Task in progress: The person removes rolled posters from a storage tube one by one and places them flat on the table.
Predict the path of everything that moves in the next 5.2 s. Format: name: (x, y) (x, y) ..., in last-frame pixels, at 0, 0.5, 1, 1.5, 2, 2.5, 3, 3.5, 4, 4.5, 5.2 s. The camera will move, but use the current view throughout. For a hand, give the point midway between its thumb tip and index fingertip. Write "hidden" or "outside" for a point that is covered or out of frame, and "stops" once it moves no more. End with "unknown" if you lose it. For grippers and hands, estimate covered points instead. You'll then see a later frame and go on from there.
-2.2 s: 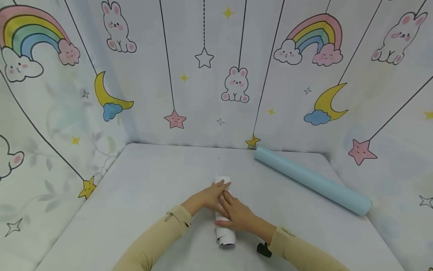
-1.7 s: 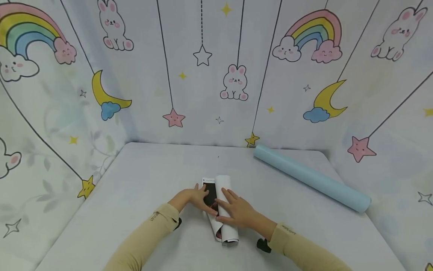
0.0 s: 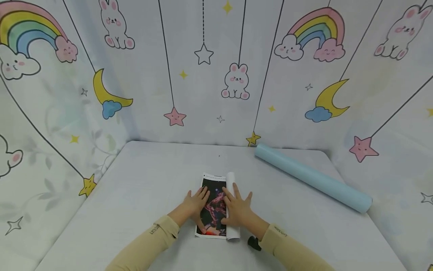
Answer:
white-backed poster with dark pictures: (218, 206) (218, 206) (218, 207) (220, 205) (223, 206) (229, 205) stops
right hand: (223, 210) (224, 209) (226, 207) (237, 208) (253, 205) (266, 209) (269, 212) (269, 212) (269, 212) (269, 212) (267, 215)

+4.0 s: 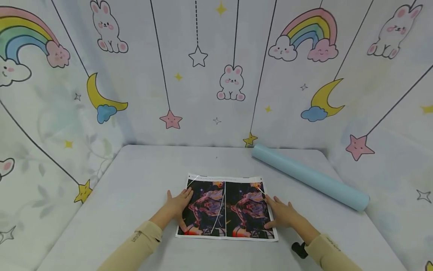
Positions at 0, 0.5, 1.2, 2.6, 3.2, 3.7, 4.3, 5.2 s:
white-backed poster with dark pictures: (226, 208) (226, 208) (226, 205) (230, 198) (228, 199) (231, 203) stops
left hand: (191, 211) (191, 211) (193, 214) (216, 220) (211, 220) (210, 226) unknown
right hand: (267, 212) (267, 213) (264, 216) (245, 235) (247, 215) (250, 189) stops

